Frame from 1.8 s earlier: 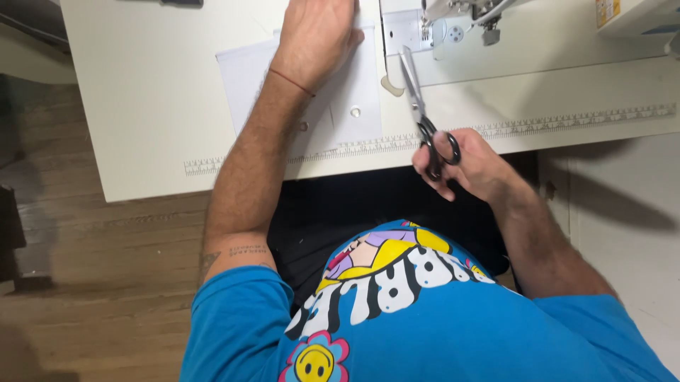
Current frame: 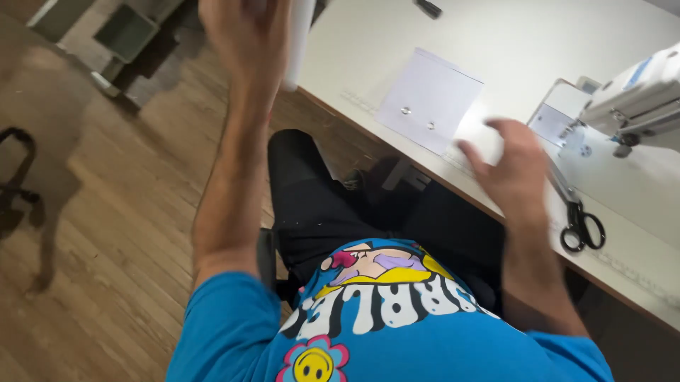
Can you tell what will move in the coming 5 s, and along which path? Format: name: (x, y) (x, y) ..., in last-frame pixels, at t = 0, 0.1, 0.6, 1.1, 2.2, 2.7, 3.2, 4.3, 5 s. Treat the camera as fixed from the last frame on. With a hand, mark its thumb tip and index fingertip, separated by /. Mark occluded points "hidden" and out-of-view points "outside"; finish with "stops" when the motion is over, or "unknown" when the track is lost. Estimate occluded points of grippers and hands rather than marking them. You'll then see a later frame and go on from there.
white fabric piece with eyelets: (430, 101) (430, 101) (351, 161) (318, 269) (278, 268) (281, 309) (284, 321) (376, 49) (398, 53)
white fabric piece with eyelets: (297, 40) (258, 92) (259, 288) outside (246, 372) (220, 314) (265, 372) hidden hidden
left hand: outside (247, 64)/(243, 58) (254, 270)/(256, 262) (268, 332)/(268, 293) (257, 376)/(251, 369) outside (237, 359)/(231, 367) (351, 30)/(350, 21) (381, 21)/outside
right hand: (453, 148)/(478, 123) (395, 150)/(420, 98) (367, 168)/(383, 164) (328, 273)/(331, 263) (279, 264)/(275, 258) (265, 230)/(256, 226) (285, 279)/(280, 274) (505, 11)/(501, 8) outside

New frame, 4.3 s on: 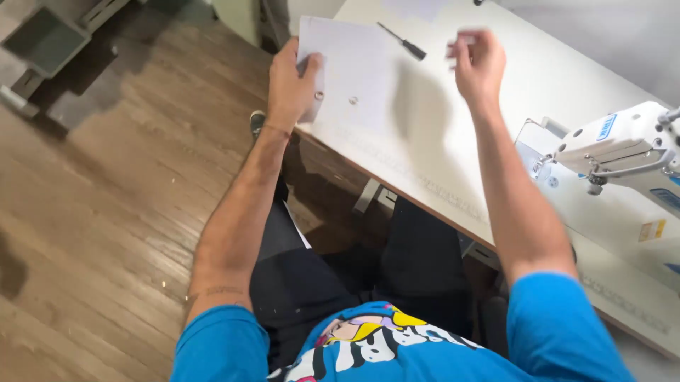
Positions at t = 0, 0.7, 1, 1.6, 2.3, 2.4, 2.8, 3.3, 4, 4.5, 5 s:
white fabric piece with eyelets: (345, 74) (365, 76) (365, 85) stops
white fabric piece with eyelets: (412, 8) outside (311, 47) (288, 309) outside outside outside (299, 364) outside outside outside
left hand: (318, 56)/(315, 47) (345, 46)/(324, 24) (248, 37)/(318, 48) (254, 311)/(203, 285) outside outside outside outside outside outside outside
right hand: (463, 38)/(459, 35) outside (366, 100)/(347, 91) (303, 250)/(302, 223) (290, 352)/(290, 335) (282, 359)/(281, 345) outside/(258, 320) (290, 330)/(287, 317) (293, 367)/(279, 348) outside/(275, 373) (292, 372)/(286, 361)

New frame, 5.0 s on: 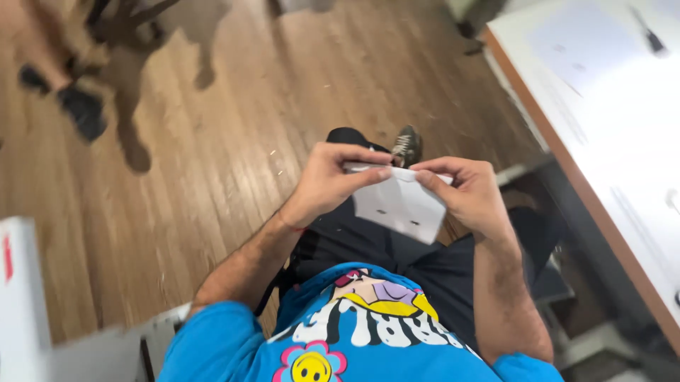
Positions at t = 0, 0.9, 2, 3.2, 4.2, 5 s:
black-handled scissors: hidden outside (639, 131) stops
white fabric piece with eyelets: (399, 202) (442, 203) (455, 201) (667, 220) (658, 219) (614, 206)
left hand: (394, 177)/(393, 155) (447, 176)/(449, 172) (460, 176)/(459, 162) outside outside (678, 233)/(676, 228)
right hand: (416, 172)/(415, 165) (664, 273)/outside (475, 199)/(470, 198) (669, 243)/(669, 242) (651, 250)/(662, 251) (614, 248)/(639, 250)

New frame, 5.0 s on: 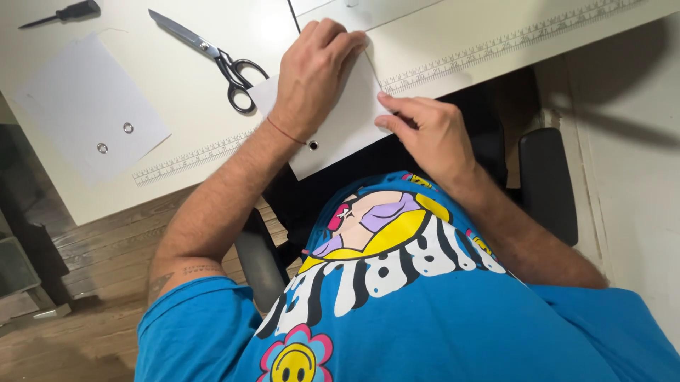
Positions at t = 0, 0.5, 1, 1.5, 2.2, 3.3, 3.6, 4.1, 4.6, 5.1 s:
white fabric piece with eyelets: (324, 111) (315, 91) (307, 76) (299, 56) (294, 48) (296, 50) (297, 50) (300, 48) stops
left hand: (364, 44)/(358, 40) (375, 70)/(359, 34) (369, 55)/(358, 12) (355, 31)/outside (349, 20)/outside (358, 29)/outside (358, 38)/outside (361, 36)/outside stops
right hand: (377, 123)/(381, 96) (371, 116)/(379, 95) (367, 107)/(372, 81) (354, 97)/(362, 56) (349, 94)/(358, 43) (371, 94)/(364, 63) (379, 105)/(376, 61) outside outside outside

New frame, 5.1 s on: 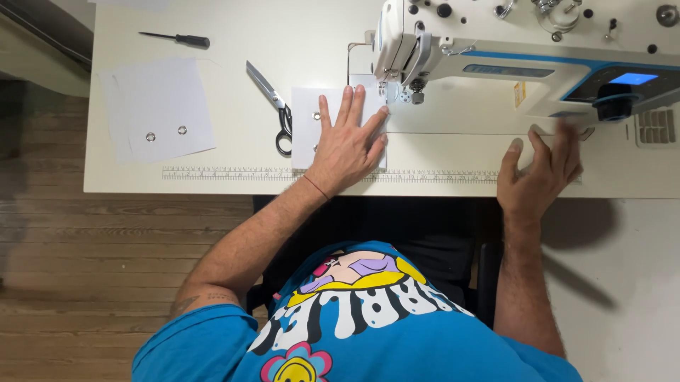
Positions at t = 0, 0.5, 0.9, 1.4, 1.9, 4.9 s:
white fabric piece with eyelets: (338, 127) (339, 121) (338, 109) (339, 101) (339, 94) hidden
left hand: (385, 137)/(387, 108) (387, 125)/(369, 86) (387, 119)/(369, 77) (387, 109)/(369, 68) (388, 103)/(369, 60) unknown

